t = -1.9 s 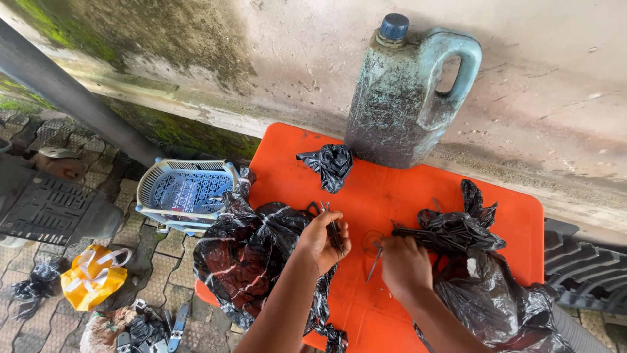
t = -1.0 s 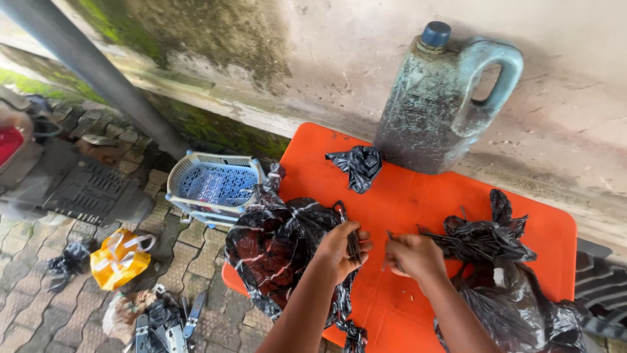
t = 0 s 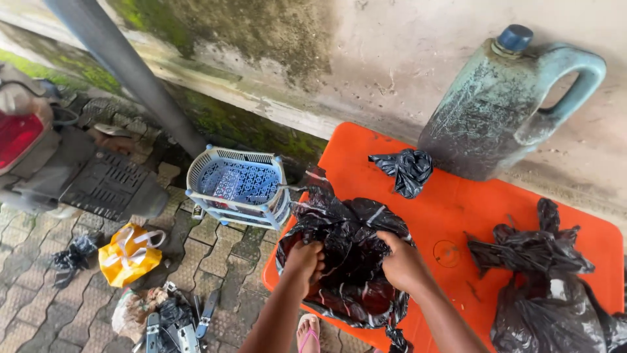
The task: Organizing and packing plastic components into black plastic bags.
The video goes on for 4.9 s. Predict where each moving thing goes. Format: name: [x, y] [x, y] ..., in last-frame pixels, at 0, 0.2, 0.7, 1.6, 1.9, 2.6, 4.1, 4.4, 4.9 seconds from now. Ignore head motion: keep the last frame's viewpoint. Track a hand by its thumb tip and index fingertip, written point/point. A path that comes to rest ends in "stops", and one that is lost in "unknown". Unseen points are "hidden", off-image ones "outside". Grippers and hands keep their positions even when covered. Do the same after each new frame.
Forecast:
small torn black plastic bag: [534, 247] [534, 247] [534, 247] [532, 246] [526, 246] [502, 247] [490, 251] [516, 276] [523, 284]
bunch of dark nails: hidden hidden hidden hidden hidden hidden [548, 244] [539, 238] [524, 257]
left hand: [318, 245]/[318, 248] [353, 239]/[353, 241] [356, 247]/[353, 244] [512, 263]/[510, 261] [505, 267]/[510, 262] [471, 260]/[462, 257] [475, 235]/[460, 240] [508, 210]/[515, 234] [523, 229]/[545, 243]
right hand: [389, 259]/[380, 234] [372, 265]/[366, 247] [375, 278]/[374, 263] [543, 277]/[541, 270] [542, 268]/[542, 255] [525, 262]/[528, 272] [564, 260]/[554, 260] [544, 244]/[536, 247] [526, 250]/[528, 251]

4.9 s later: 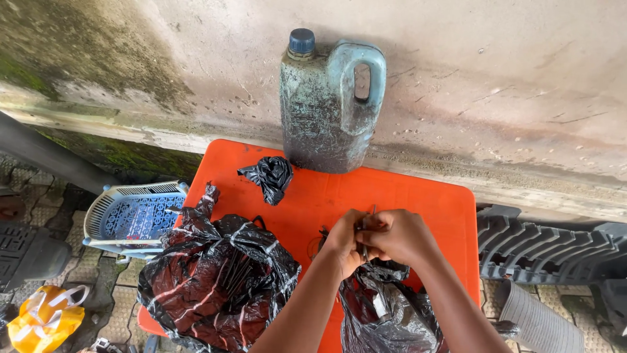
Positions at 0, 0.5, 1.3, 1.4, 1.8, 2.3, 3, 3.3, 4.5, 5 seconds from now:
small torn black plastic bag: [377, 265] [364, 231] [374, 228] [376, 228] [354, 221] [335, 212] [317, 207] [317, 207] [325, 213] [348, 200]
bunch of dark nails: [364, 240] hidden hidden hidden [403, 258] [417, 237] [343, 223] [342, 236] [291, 239] [315, 230]
left hand: [362, 213]/[380, 223] [349, 250]/[346, 240] [366, 227]/[362, 236] [368, 225]/[363, 239] [324, 210]/[322, 213] [303, 210]/[306, 216] [328, 206]/[341, 219] [324, 205]/[338, 218] [297, 212]/[305, 219] [327, 238]/[324, 234]
right hand: [361, 234]/[369, 233] [355, 237]/[376, 236] [380, 212]/[370, 220] [386, 211]/[374, 216] [407, 217]/[397, 233] [424, 234]/[416, 238] [347, 217]/[344, 224] [352, 210]/[358, 212] [340, 234]/[342, 217] [374, 193]/[369, 191]

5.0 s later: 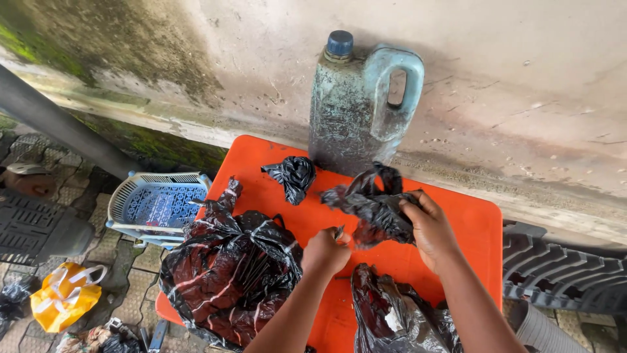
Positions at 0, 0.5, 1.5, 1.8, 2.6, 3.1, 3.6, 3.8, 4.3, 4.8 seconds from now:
small torn black plastic bag: [375, 207] [401, 201] [370, 205] [366, 206] [355, 214] [341, 222] [342, 216] [345, 219] [368, 218] [349, 215]
bunch of dark nails: [337, 233] [334, 233] [344, 235] [337, 239] [328, 236] [299, 222] [350, 225] [348, 224] [306, 249] [307, 238]
left hand: [349, 243]/[345, 238] [339, 239]/[331, 236] [361, 206]/[348, 223] [343, 201]/[337, 221] [329, 210]/[325, 230] [308, 205]/[306, 224] [384, 232]/[368, 237] [372, 217]/[369, 227] [325, 227]/[314, 243] [319, 253]/[309, 253]
right hand: [403, 202]/[398, 199] [432, 195]/[427, 192] [387, 212]/[384, 210] [407, 212]/[401, 213] [398, 248]/[390, 247] [387, 238]/[385, 242] [380, 224]/[374, 229] [378, 231]/[373, 235] [422, 214]/[414, 217] [360, 250]/[370, 240]

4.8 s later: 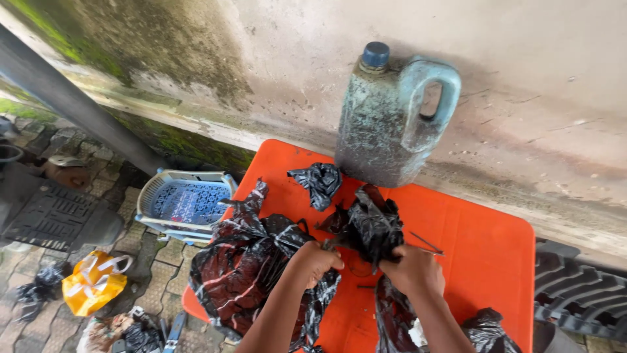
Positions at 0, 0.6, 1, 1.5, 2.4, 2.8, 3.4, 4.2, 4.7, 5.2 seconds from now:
large grey-black plastic bag: [407, 319] [409, 305] [396, 298] [401, 320] [422, 344] [462, 309] [451, 324] [485, 289] [461, 231] [443, 245]
bunch of dark nails: [328, 246] [358, 232] [352, 238] [344, 244] [353, 256] [354, 277] [368, 270] [426, 244] [397, 185] [351, 220]
left hand: [340, 262]/[329, 261] [376, 251]/[371, 247] [389, 250]/[377, 251] [358, 225]/[362, 245] [361, 261]/[353, 273] [362, 265]/[370, 266] [389, 283]/[384, 285] [445, 258]/[431, 247] [417, 192]/[407, 197] [369, 227]/[365, 229]
right hand: [382, 262]/[392, 252] [392, 237]/[393, 232] [393, 240]/[395, 244] [393, 307]/[410, 260] [393, 286]/[415, 259] [470, 258]/[472, 241] [399, 329]/[403, 302] outside [438, 319]/[456, 303] [419, 317]/[429, 318]

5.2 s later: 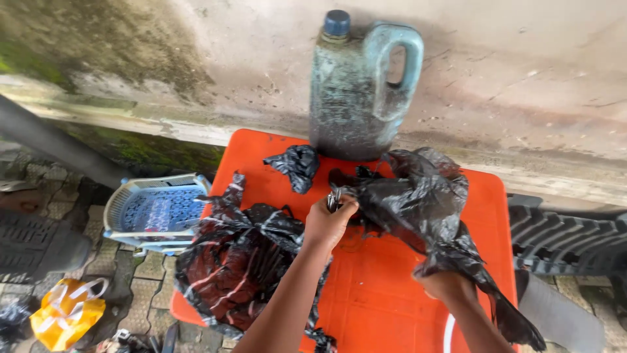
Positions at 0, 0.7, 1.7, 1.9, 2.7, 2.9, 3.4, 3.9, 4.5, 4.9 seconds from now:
small torn black plastic bag: [355, 191] [355, 191] [355, 191] [400, 186] [397, 188] [376, 198] [371, 194] [419, 181] [440, 191] [436, 196]
large grey-black plastic bag: [426, 211] [411, 234] [426, 263] [415, 242] stops
black plastic bag with white stripes: [243, 267] [251, 279] [245, 255] stops
left hand: [354, 205]/[351, 208] [260, 244]/[264, 246] [403, 226]/[388, 224] [388, 195]/[385, 191] [386, 171]/[388, 169] [393, 139]/[397, 138] [336, 166]/[338, 170] [367, 178]/[375, 190] [384, 191]/[386, 193] [413, 197]/[401, 191]
right hand: [412, 286]/[421, 286] [283, 256]/[280, 256] [425, 314]/[411, 296] [423, 221]/[417, 222] [446, 170]/[443, 175] [393, 171]/[386, 168] [401, 185]/[392, 175] [443, 169]/[430, 174] [455, 202]/[445, 193] [453, 206]/[441, 207]

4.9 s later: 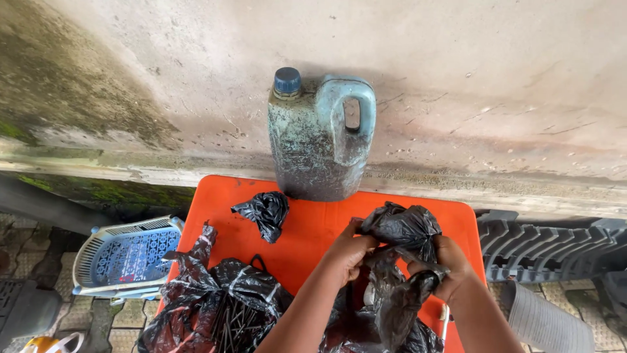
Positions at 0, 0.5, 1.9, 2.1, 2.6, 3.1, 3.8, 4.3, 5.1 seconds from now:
small torn black plastic bag: [402, 240] [402, 260] [370, 284] [355, 278] [338, 264] [338, 264] [391, 260] [383, 259] [379, 193]
large grey-black plastic bag: [377, 329] [377, 329] [377, 329] [377, 329] [377, 329] [377, 329] [377, 329] [377, 329] [402, 152]
few long nails: hidden hidden hidden [367, 236] [327, 241] [320, 254] [340, 249] [359, 243] hidden
left hand: [381, 239]/[371, 230] [378, 230]/[382, 232] [353, 273]/[360, 266] [328, 261]/[332, 253] [318, 196]/[306, 196] [310, 218]/[314, 227] [345, 220]/[347, 226] [354, 208]/[360, 200] [361, 232]/[379, 235]
right hand: [424, 239]/[412, 242] [423, 261]/[425, 270] [359, 238]/[352, 237] [384, 228]/[380, 218] [341, 229]/[338, 219] [393, 237]/[394, 222] [413, 253]/[413, 246] [400, 212]/[387, 234] [423, 183]/[425, 164]

